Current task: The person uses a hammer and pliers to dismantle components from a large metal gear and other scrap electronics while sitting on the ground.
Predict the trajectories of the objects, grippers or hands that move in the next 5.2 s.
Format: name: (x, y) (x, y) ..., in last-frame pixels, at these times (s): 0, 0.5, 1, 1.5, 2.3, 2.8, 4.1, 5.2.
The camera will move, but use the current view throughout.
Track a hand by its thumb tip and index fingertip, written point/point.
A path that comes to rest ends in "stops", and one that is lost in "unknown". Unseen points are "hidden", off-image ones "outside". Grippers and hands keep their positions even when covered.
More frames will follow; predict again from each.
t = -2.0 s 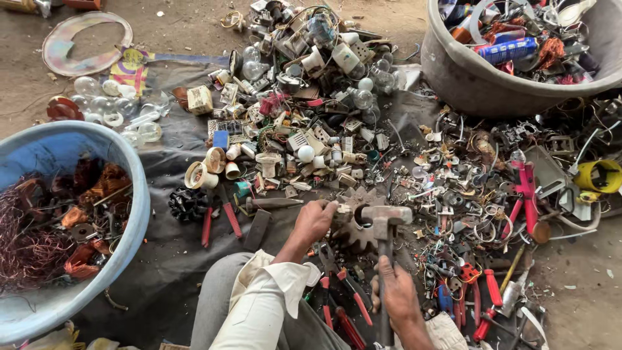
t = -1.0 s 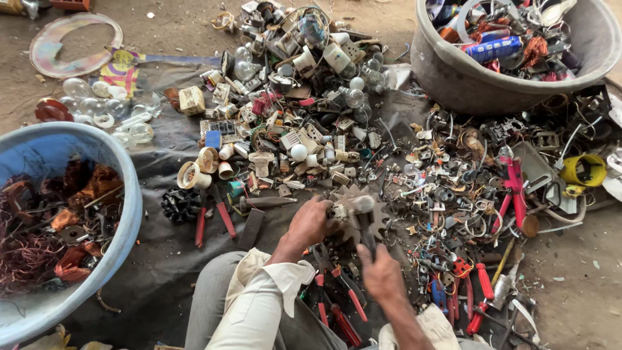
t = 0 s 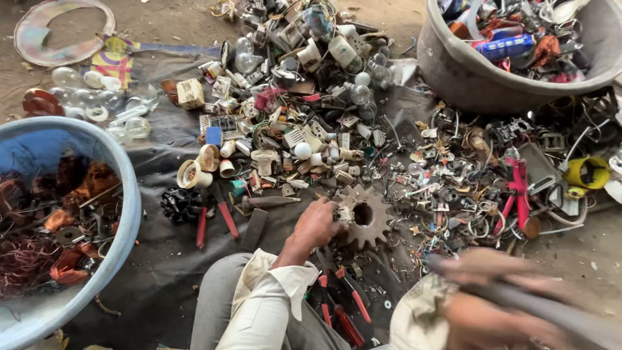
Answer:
steel hammer with dark handle: (544, 309) (554, 297) (527, 253) (394, 258) (377, 262) (375, 259) (375, 257) (381, 251)
small metal and plastic electrical component: (343, 213) (342, 214) (340, 218) (335, 208) (336, 213) (333, 216) (320, 217) (336, 222)
left hand: (343, 226)/(336, 206) (345, 229)/(337, 206) (340, 230)/(332, 210) (331, 221)/(333, 206) (327, 226)/(337, 200) (335, 221)/(337, 207) (319, 225)/(319, 214) (321, 228)/(333, 211)
right hand: (422, 274)/(418, 263) (491, 295)/(466, 276) (483, 275)/(454, 273) (393, 269)/(385, 283) (364, 269)/(367, 281) (365, 264)/(368, 273) (373, 253)/(365, 262) (379, 253)/(371, 259)

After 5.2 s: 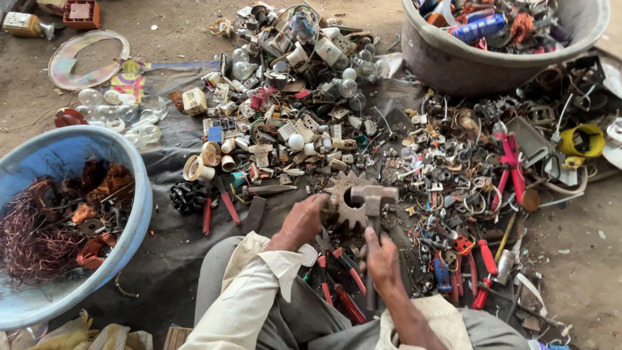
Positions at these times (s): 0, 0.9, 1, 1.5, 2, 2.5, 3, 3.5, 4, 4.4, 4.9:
steel hammer with dark handle: (373, 228) (366, 230) (375, 221) (375, 227) (371, 225) (377, 232) (378, 249) (373, 251) (373, 243) (385, 233) (536, 271)
left hand: (315, 211)/(326, 195) (314, 213)/(319, 179) (314, 215)/(319, 181) (315, 216)/(319, 181) (317, 217)/(322, 184) (314, 218)/(314, 199) (332, 214)/(333, 201) (338, 204)/(335, 191) (335, 218)/(328, 194) (335, 221)/(331, 199) (335, 222)/(333, 200)
right hand: (370, 230)/(365, 238) (356, 235)/(371, 227) (369, 236)/(376, 233) (367, 242)/(375, 232) (362, 243)/(375, 237) (369, 244)/(386, 229) (369, 252)/(371, 265) (363, 251)/(363, 260) (364, 248)/(361, 253) (368, 230)/(368, 239) (378, 231)/(381, 231)

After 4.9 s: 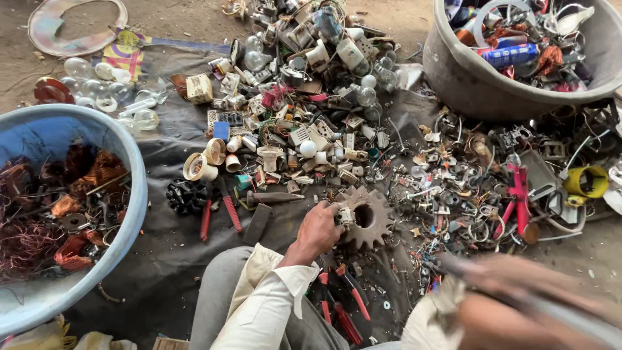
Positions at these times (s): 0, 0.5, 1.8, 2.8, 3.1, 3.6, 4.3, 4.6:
steel hammer with dark handle: (549, 309) (558, 294) (551, 301) (463, 222) (418, 240) (405, 262) (380, 254) (382, 254)
small metal and plastic electrical component: (345, 215) (345, 216) (340, 209) (336, 213) (340, 213) (335, 199) (334, 199) (330, 209)
left hand: (341, 230)/(340, 207) (340, 228)/(340, 205) (338, 221)/(334, 203) (331, 221)/(330, 206) (330, 222)/(328, 206) (328, 214)/(326, 198) (333, 214)/(330, 194) (325, 219)/(326, 198)
right hand: (391, 249)/(390, 246) (442, 259)/(437, 236) (383, 240)/(385, 249) (436, 250)/(422, 261) (371, 242)/(378, 259) (403, 270)/(392, 280) (378, 260)/(369, 272) (380, 257)/(371, 271)

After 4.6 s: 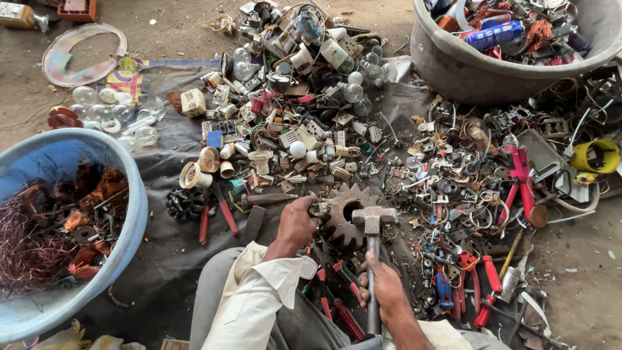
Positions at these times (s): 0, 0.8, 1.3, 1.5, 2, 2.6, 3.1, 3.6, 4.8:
steel hammer with dark handle: (373, 250) (374, 245) (439, 225) (469, 279) (458, 262) (473, 275) (400, 238) (369, 264) (355, 265)
small metal and plastic electrical component: (320, 209) (323, 214) (325, 213) (329, 215) (325, 218) (322, 220) (318, 215) (329, 210) (328, 232)
left hand: (316, 220)/(316, 199) (322, 225)/(319, 208) (326, 225)/(321, 207) (326, 228)/(323, 211) (322, 226)/(321, 213) (315, 230)/(302, 197) (314, 215)/(314, 203) (320, 205)/(326, 197) (331, 243)/(327, 223)
right hand: (371, 253)/(364, 268) (362, 259)/(368, 263) (406, 258)/(401, 259) (360, 249)/(371, 249) (374, 259)/(376, 269) (364, 253)/(372, 241) (392, 257)/(390, 270) (360, 268)/(358, 282) (363, 258)/(373, 244)

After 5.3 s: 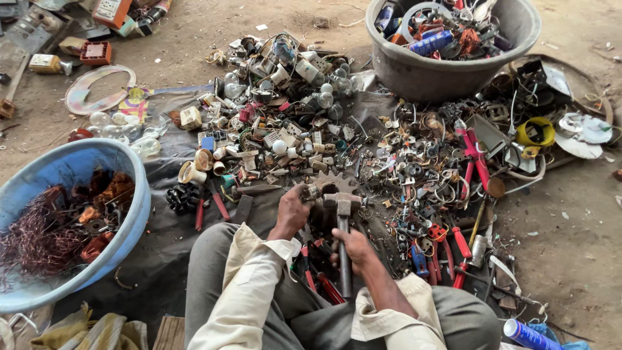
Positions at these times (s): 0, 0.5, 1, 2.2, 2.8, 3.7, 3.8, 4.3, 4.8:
steel hammer with dark handle: (343, 233) (354, 221) (339, 214) (455, 208) (474, 218) (386, 190) (442, 191) (374, 193) (367, 205)
right hand: (333, 232)/(337, 237) (344, 225)/(346, 228) (331, 222)/(345, 212) (372, 203)/(370, 197) (345, 211)/(353, 214) (378, 199)/(377, 210) (400, 201)/(389, 202) (369, 200)/(367, 212) (357, 210)/(369, 220)

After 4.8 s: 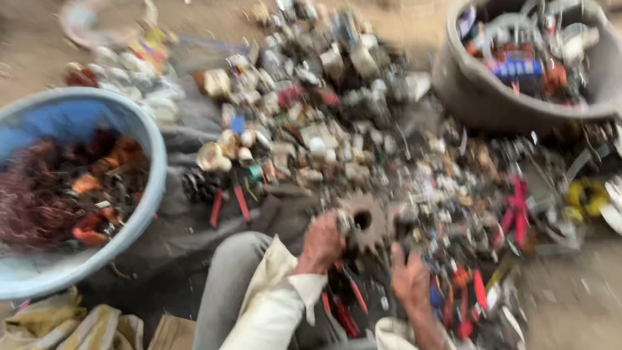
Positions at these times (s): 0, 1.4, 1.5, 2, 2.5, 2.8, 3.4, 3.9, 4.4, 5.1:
steel hammer with dark handle: (402, 243) (426, 249) (417, 261) (381, 254) (370, 240) (522, 298) (495, 286) (480, 256) (391, 255) (383, 276)
small metal and plastic electrical component: (343, 221) (341, 222) (343, 215) (330, 208) (342, 215) (342, 213) (341, 216) (339, 213) (340, 208) (357, 249)
left hand: (341, 236)/(338, 220) (344, 226)/(333, 209) (342, 216)/(332, 212) (332, 201)/(324, 208) (336, 207)/(336, 212) (335, 207)/(336, 212) (334, 209)/(334, 213) (333, 207)/(335, 210) (330, 200)/(338, 207) (359, 229)/(363, 238)
right hand: (392, 247)/(400, 259) (425, 257)/(412, 259) (427, 271)/(402, 270) (375, 257)/(371, 269) (363, 247)/(369, 251) (444, 287)/(421, 261) (438, 273)/(434, 263) (448, 264)/(437, 257) (386, 257)/(383, 269) (377, 267)/(378, 252)

